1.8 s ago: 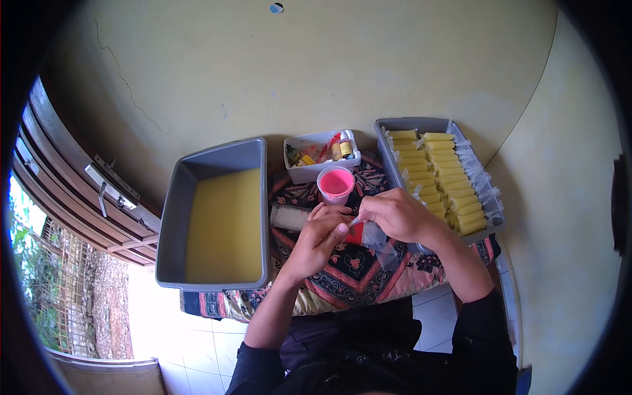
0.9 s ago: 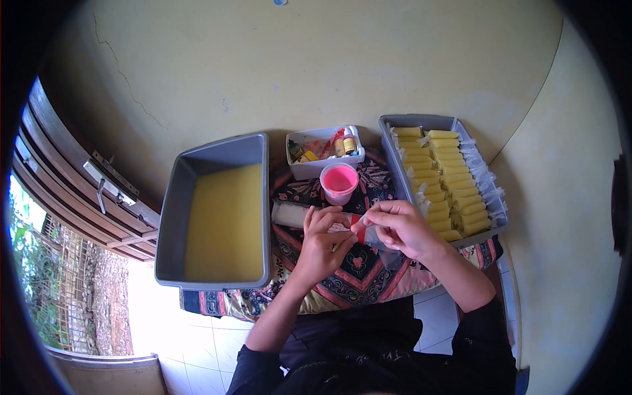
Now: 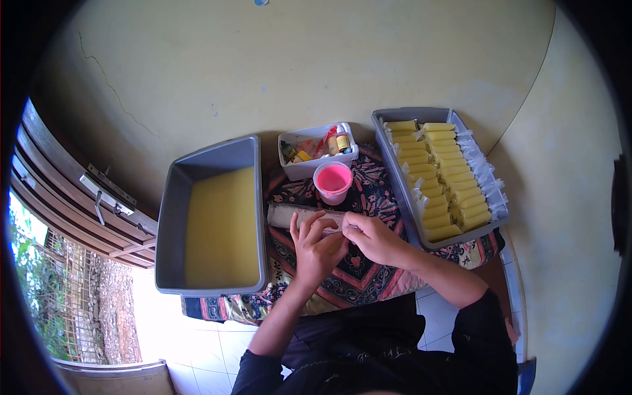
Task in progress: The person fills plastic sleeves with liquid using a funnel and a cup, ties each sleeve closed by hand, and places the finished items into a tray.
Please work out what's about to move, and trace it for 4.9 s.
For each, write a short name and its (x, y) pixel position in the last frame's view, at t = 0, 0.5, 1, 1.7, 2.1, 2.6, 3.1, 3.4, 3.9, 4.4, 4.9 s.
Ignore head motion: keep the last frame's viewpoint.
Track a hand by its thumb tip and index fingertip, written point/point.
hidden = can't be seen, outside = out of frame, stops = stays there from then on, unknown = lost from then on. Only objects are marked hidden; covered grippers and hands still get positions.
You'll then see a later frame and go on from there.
plastic sleeve filled with yellow liquid: (341, 240) (341, 253) (338, 257) (339, 250) (338, 250) (337, 252) (339, 253) (342, 260) (339, 240) (345, 247) (342, 238)
left hand: (344, 240)/(343, 236) (345, 246)/(342, 239) (341, 239)/(343, 239) (346, 241)/(342, 236) (346, 239)/(342, 234) (335, 240)/(333, 231) (335, 247)/(336, 242) (341, 249)/(334, 243) (333, 231)/(330, 225) (345, 231)/(334, 223) (353, 238)/(342, 227)
right hand: (346, 227)/(348, 229) (351, 242)/(353, 242) (347, 239)/(350, 236) (347, 243)/(351, 235) (355, 230)/(349, 222) (344, 237)/(345, 235) (348, 234)/(350, 242) (356, 234)/(359, 244) (342, 233)/(333, 225) (355, 204)/(351, 214) (363, 205)/(364, 215)

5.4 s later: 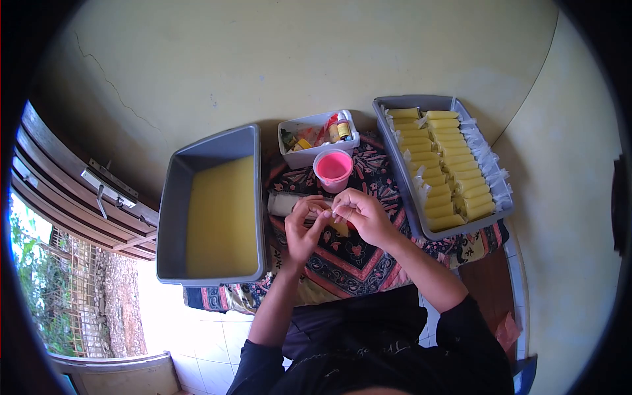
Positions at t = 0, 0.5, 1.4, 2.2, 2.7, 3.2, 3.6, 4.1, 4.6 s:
plastic sleeve filled with yellow liquid: (339, 225) (334, 233) (334, 239) (349, 214) (338, 201) (356, 186) (399, 170) (431, 94) (409, 122)
left hand: (330, 211)/(324, 211) (337, 218)/(336, 213) (341, 224)/(339, 218) (350, 228)/(349, 211) (330, 208)/(335, 193) (348, 202)/(345, 190) (384, 182)/(384, 172) (403, 124)/(397, 114) (402, 127)/(402, 123)
right hand: (337, 204)/(337, 210) (343, 207)/(344, 212) (347, 191)/(347, 200) (369, 157)/(365, 158) (344, 197)/(343, 179) (371, 179)/(370, 170) (402, 173)/(407, 154) (433, 102)/(433, 90) (419, 123)/(413, 112)

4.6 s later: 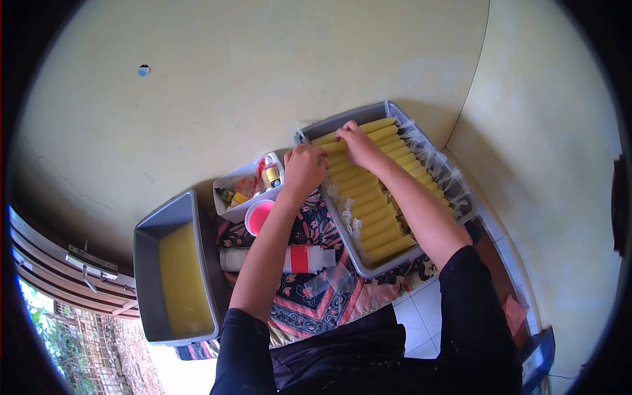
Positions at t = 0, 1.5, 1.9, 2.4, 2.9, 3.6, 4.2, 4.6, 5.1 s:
empty clear plastic sleeve: (327, 280) (327, 280) (327, 280) (327, 280) (313, 287) (295, 280) (277, 260) (281, 281) (260, 281)
left hand: (324, 159)/(324, 153) (320, 160)/(322, 160) (317, 157)/(314, 150) (269, 206)/(268, 199) (296, 286)/(293, 273) (271, 278)/(272, 279) (234, 276)/(243, 277) (255, 284)/(250, 272) (239, 266)/(245, 265)
right hand: (347, 144)/(338, 135) (355, 141)/(349, 135) (354, 136)/(351, 133) (303, 162)/(305, 152) (318, 282)/(313, 274) (295, 292)/(297, 281) (290, 255)/(294, 250) (274, 276)/(274, 270) (263, 237)/(260, 226)

